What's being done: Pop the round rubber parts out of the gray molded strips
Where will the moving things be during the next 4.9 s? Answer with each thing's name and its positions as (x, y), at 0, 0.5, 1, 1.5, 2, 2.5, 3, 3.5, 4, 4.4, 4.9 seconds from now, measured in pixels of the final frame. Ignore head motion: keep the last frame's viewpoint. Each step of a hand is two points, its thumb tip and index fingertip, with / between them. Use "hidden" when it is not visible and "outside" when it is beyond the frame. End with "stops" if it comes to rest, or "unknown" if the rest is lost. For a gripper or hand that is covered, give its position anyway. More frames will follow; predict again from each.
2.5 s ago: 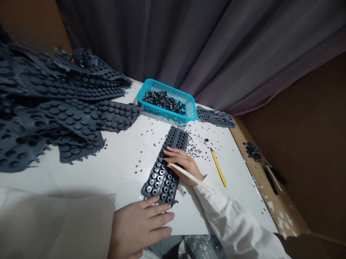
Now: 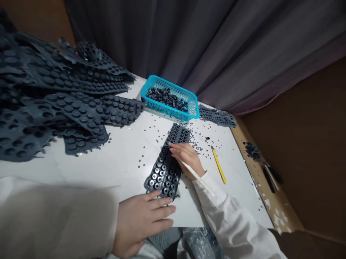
white pen-like tool: (195, 173) (196, 185) (194, 187) (189, 197) (194, 195) (191, 197) (193, 200) (190, 204) (191, 207) (192, 209) (198, 197)
right hand: (172, 156)/(167, 154) (168, 175)/(162, 173) (167, 175)/(162, 172) (164, 176)/(161, 174) (167, 177)/(163, 173) (163, 183)/(160, 179) (165, 181)/(161, 177) (161, 190)/(157, 185) (162, 191)/(158, 186) (160, 199)/(155, 192) (176, 167)/(170, 162)

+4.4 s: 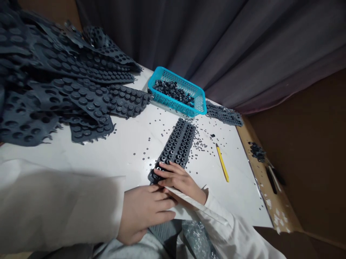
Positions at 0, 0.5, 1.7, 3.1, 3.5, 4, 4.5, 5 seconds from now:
white pen-like tool: (196, 204) (203, 192) (229, 150) (218, 137) stops
gray molded rubber strip: (174, 154) (173, 154) (168, 154) stops
left hand: (147, 234)/(176, 215) (147, 234)/(176, 216) (193, 127)/(195, 125) (191, 127)/(193, 128) (192, 126)/(190, 128) (193, 125)/(190, 126) (194, 127)/(193, 128) (192, 127)/(192, 128)
right hand: (164, 191)/(159, 184) (181, 162)/(176, 156) (213, 135)/(212, 136) (205, 128)/(204, 133) stops

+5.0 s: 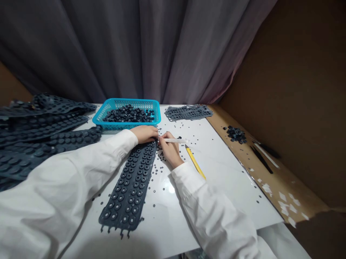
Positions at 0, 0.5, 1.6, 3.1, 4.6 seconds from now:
gray molded rubber strip: (134, 178) (134, 179) (135, 176) (129, 183) (135, 180)
left hand: (154, 140)/(157, 140) (154, 140)/(155, 141) (154, 135)/(154, 137) (146, 127)/(153, 138) (151, 143)/(156, 142)

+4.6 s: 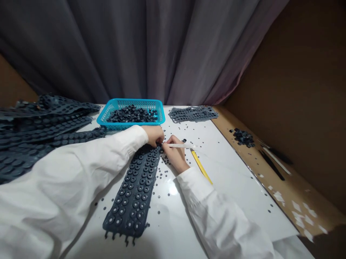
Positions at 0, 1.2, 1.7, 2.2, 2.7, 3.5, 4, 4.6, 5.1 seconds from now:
white pen-like tool: (181, 146) (182, 149) (181, 149) (183, 150) (183, 151) (184, 153) (164, 179) (158, 180) (162, 173)
small round black rubber parts: hidden hidden hidden (150, 134) (148, 135) (144, 138) (144, 136) (145, 139) (146, 140)
left hand: (155, 145)/(160, 144) (158, 145)/(160, 146) (155, 138)/(155, 138) (149, 133)/(152, 133) (148, 141)/(150, 140) (141, 138)/(147, 139) (146, 138)/(145, 137) (146, 141)/(147, 138) (147, 145)/(146, 138)
right hand: (166, 144)/(168, 147) (165, 145)/(166, 148) (166, 145)/(166, 148) (166, 140)/(167, 144) (165, 140)/(166, 142) (168, 138)/(165, 137) (154, 161)/(151, 161) (150, 164)/(147, 162) (154, 157)/(150, 156)

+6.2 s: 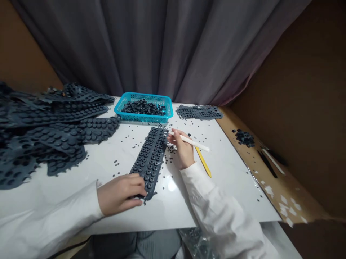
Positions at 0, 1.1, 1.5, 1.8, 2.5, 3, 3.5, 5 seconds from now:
white pen-like tool: (192, 142) (186, 207) (186, 208) (187, 209) (185, 205) (185, 208) (188, 197) (185, 192)
left hand: (142, 201)/(147, 198) (147, 196)/(149, 196) (152, 191)/(149, 195) (143, 171)/(144, 170) (149, 188)/(154, 187) (151, 178)/(150, 179) (147, 169)/(150, 169) (157, 170)/(156, 170)
right hand: (176, 134)/(172, 132) (159, 196)/(162, 201) (160, 197)/(164, 203) (160, 197)/(163, 203) (160, 190)/(163, 197) (161, 191)/(163, 199) (163, 184)/(165, 190) (164, 178)/(165, 184)

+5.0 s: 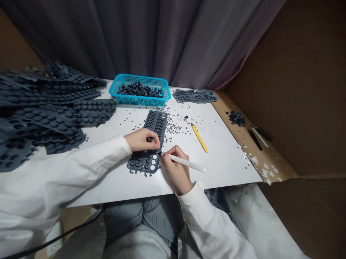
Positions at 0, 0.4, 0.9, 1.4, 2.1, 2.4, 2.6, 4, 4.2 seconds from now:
white pen-like tool: (186, 163) (186, 163) (185, 165) (190, 163) (186, 157) (185, 158) (185, 158) (189, 147) (189, 147)
small round black rubber parts: hidden hidden hidden (149, 134) (158, 145) hidden hidden (147, 131) (151, 132)
left hand: (159, 146)/(158, 147) (155, 153)/(158, 153) (154, 142)/(155, 144) (150, 135)/(151, 136) (157, 149)/(160, 146) (156, 149)/(160, 149) (157, 148)/(159, 150) (151, 124)/(151, 127) (160, 127)/(159, 131)
right hand: (166, 153)/(167, 158) (166, 154)/(168, 158) (167, 155)/(169, 159) (168, 152)/(170, 156) (168, 149)/(168, 153) (168, 150)/(169, 154) (168, 150)/(169, 154) (169, 145)/(170, 146) (169, 144)/(171, 146)

